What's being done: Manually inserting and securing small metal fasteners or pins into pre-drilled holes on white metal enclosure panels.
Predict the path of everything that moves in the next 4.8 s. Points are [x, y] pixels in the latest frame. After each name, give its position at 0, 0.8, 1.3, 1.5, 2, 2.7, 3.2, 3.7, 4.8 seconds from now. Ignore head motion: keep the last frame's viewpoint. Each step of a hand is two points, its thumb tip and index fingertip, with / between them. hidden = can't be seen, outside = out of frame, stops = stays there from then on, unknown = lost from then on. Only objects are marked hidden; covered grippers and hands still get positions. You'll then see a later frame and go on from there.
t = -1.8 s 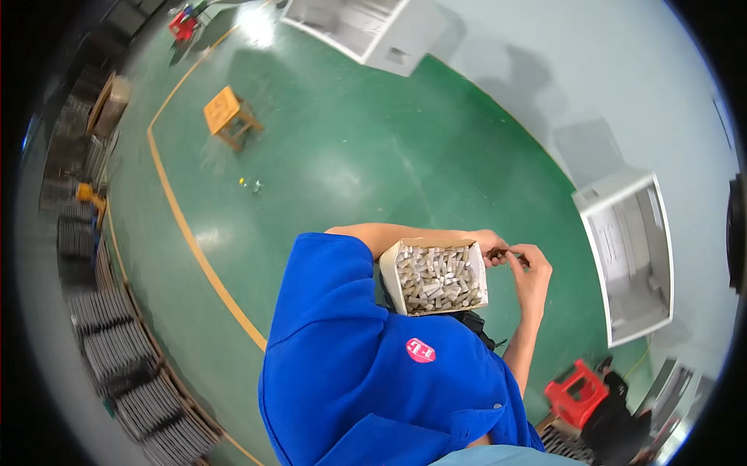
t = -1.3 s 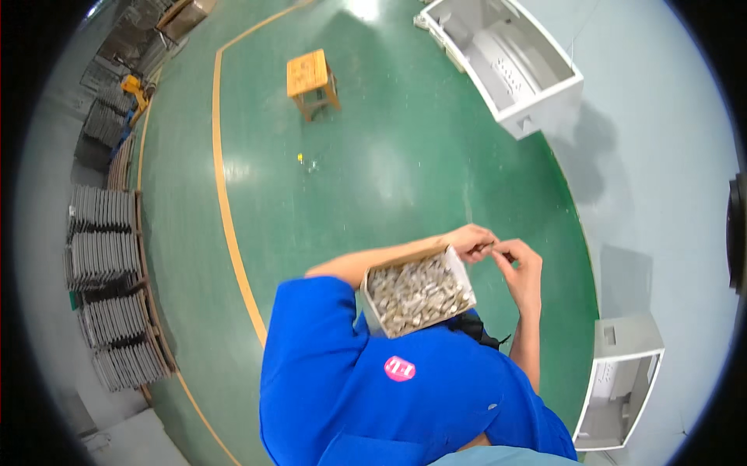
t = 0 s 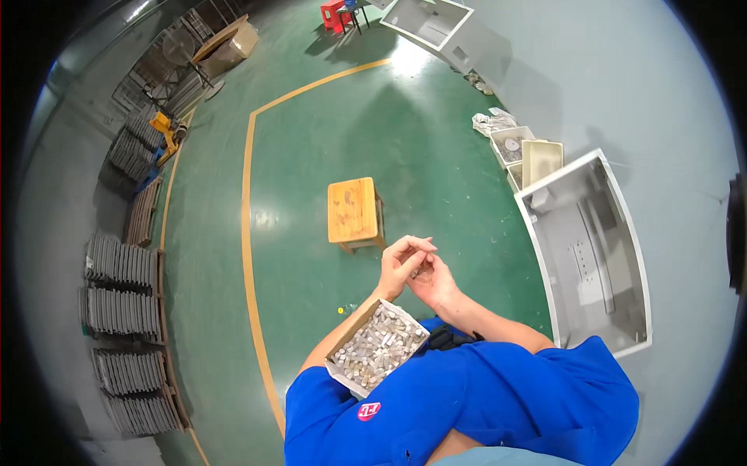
small cardboard box of pins: [377, 347] [387, 363] [391, 381] [393, 400] [390, 417] [397, 438] [359, 346] [228, 182] [243, 137]
left hand: [424, 252]/[427, 250] [406, 278]/[409, 277] [415, 280]/[421, 272] [409, 280]/[416, 273] [394, 317]/[401, 311] [404, 317]/[410, 311] [354, 233]/[359, 230] [286, 124]/[292, 128] [246, 135]/[249, 138]
right hand: [428, 250]/[419, 249] [393, 342]/[381, 348] [427, 356]/[421, 352] [423, 364]/[423, 363] [406, 386]/[409, 376] [428, 403]/[429, 389] [368, 297]/[368, 282] [251, 147]/[256, 148] [257, 123]/[262, 123]

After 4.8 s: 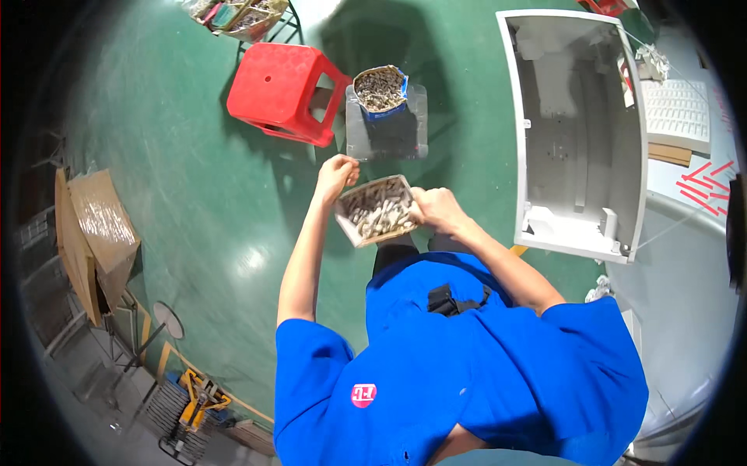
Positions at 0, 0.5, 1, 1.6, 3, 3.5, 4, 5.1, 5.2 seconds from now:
small cardboard box of pins: [378, 211] [354, 158] [272, 118] [261, 109] stops
handful of small pins: hidden hidden hidden hidden [465, 177] [512, 192] [520, 187] [447, 78] [445, 66]
left hand: [356, 162]/[359, 164] [327, 154]/[337, 144] [249, 127]/[257, 122] [239, 115]/[237, 116] [480, 156]/[483, 166] [530, 169]/[529, 182] [525, 158]/[541, 172] [452, 57]/[475, 64] [448, 46]/[469, 50]
right hand: [414, 205]/[420, 201] [380, 149]/[387, 151] [342, 88]/[344, 88] [376, 127]/[380, 113] [493, 165]/[503, 147] [547, 192]/[550, 184] [556, 195]/[556, 184] [530, 112]/[536, 106] [532, 101]/[538, 99]

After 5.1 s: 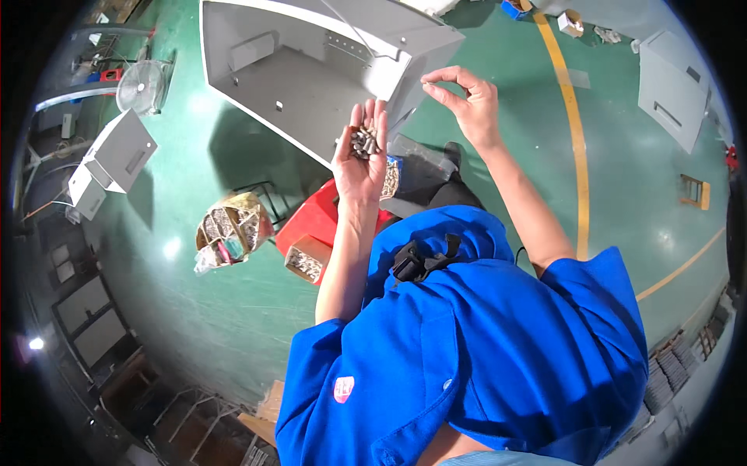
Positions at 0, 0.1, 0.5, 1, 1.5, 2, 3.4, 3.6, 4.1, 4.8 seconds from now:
handful of small pins: [363, 142] [351, 137] [339, 130] [336, 131] [339, 130] [342, 125] [312, 195] [321, 189] [422, 119] [595, 76]
left hand: [344, 129]/[358, 108] [332, 125]/[342, 104] [320, 120]/[329, 101] [315, 121]/[324, 101] [320, 121]/[330, 95] [320, 120]/[327, 102] [296, 185]/[306, 167] [305, 176]/[317, 160] [406, 94]/[420, 93] [599, 62]/[607, 71]
right hand: [428, 89]/[425, 79] [417, 78]/[417, 69] [387, 71]/[387, 66] [368, 61]/[369, 58] [349, 133]/[348, 120] [350, 64]/[349, 60] [253, 65]/[262, 60] [267, 90]/[274, 84] [417, 113]/[416, 104] [635, 69]/[635, 69]

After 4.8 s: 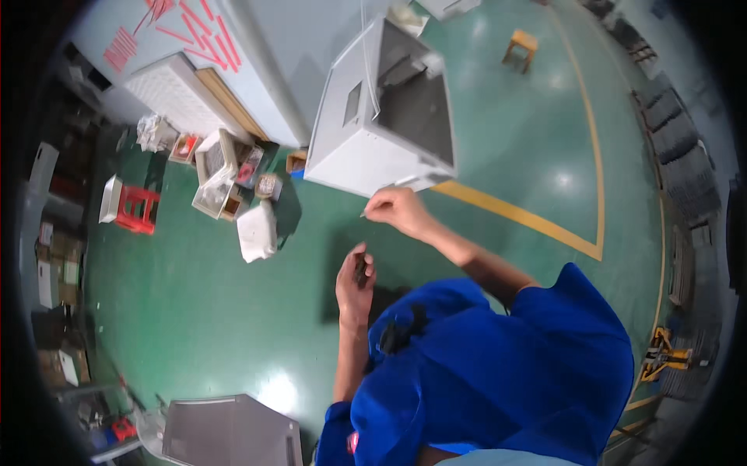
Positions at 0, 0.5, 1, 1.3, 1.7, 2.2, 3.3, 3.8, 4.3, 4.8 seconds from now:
handful of small pins: [361, 270] [319, 226] [306, 213] [309, 218] [304, 220] [289, 201] [255, 180] [234, 206] [241, 161] [274, 72]
left hand: [351, 257]/[362, 247] [316, 207]/[332, 203] [307, 198]/[323, 200] [315, 205]/[332, 207] [312, 208]/[332, 205] [305, 187]/[311, 194] [267, 168]/[282, 179] [253, 189]/[249, 205] [264, 140]/[256, 151] [287, 60]/[298, 63]
right hand: [370, 217]/[371, 213] [371, 164]/[375, 160] [370, 178]/[374, 177] [363, 182]/[367, 179] [357, 178]/[361, 179] [340, 184]/[348, 187] [315, 193]/[320, 193] [333, 209]/[325, 215] [242, 144]/[244, 137] [321, 21]/[326, 17]

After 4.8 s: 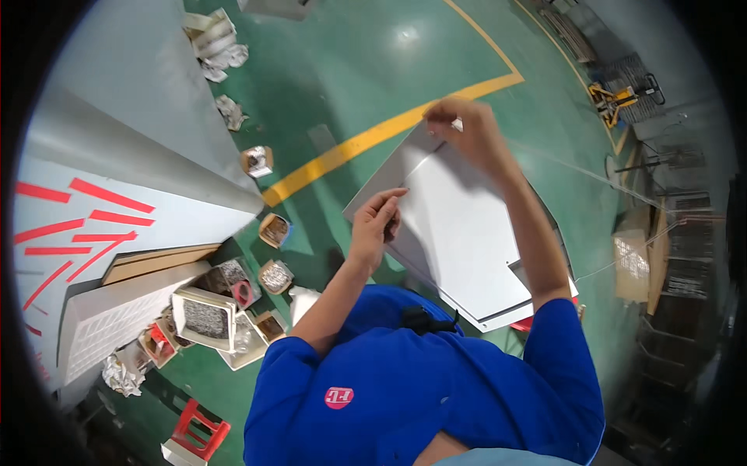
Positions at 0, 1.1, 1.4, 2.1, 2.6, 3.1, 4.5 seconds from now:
handful of small pins: [388, 226] [416, 202] [420, 197] [445, 146] [454, 160] [457, 178] [468, 223]
left hand: [393, 200]/[405, 193] [423, 193]/[435, 189] [428, 188]/[440, 183] [452, 134]/[460, 129] [456, 142]/[472, 144] [459, 159]/[472, 159] [475, 208]/[487, 216]
right hand: [435, 126]/[432, 117] [476, 149]/[474, 150] [488, 149]/[486, 148] [453, 133]/[462, 138] [465, 145]/[465, 141] [468, 174]/[468, 169] [536, 220]/[533, 224]

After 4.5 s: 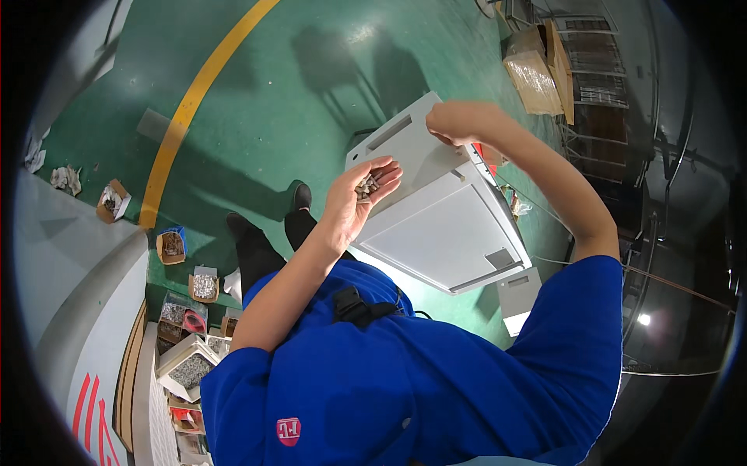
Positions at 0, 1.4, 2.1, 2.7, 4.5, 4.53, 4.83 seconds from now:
handful of small pins: [368, 185] [212, 150] [104, 121] [76, 108] [82, 83] [79, 87] [66, 121]
left hand: [368, 162]/[389, 161] [199, 123]/[217, 93] [92, 104]/[106, 80] [75, 80]/[91, 63] [92, 55]/[106, 52] [90, 58]/[104, 55] [76, 84]/[89, 86]
right hand: [459, 136]/[457, 143] [227, 131]/[230, 123] unknown

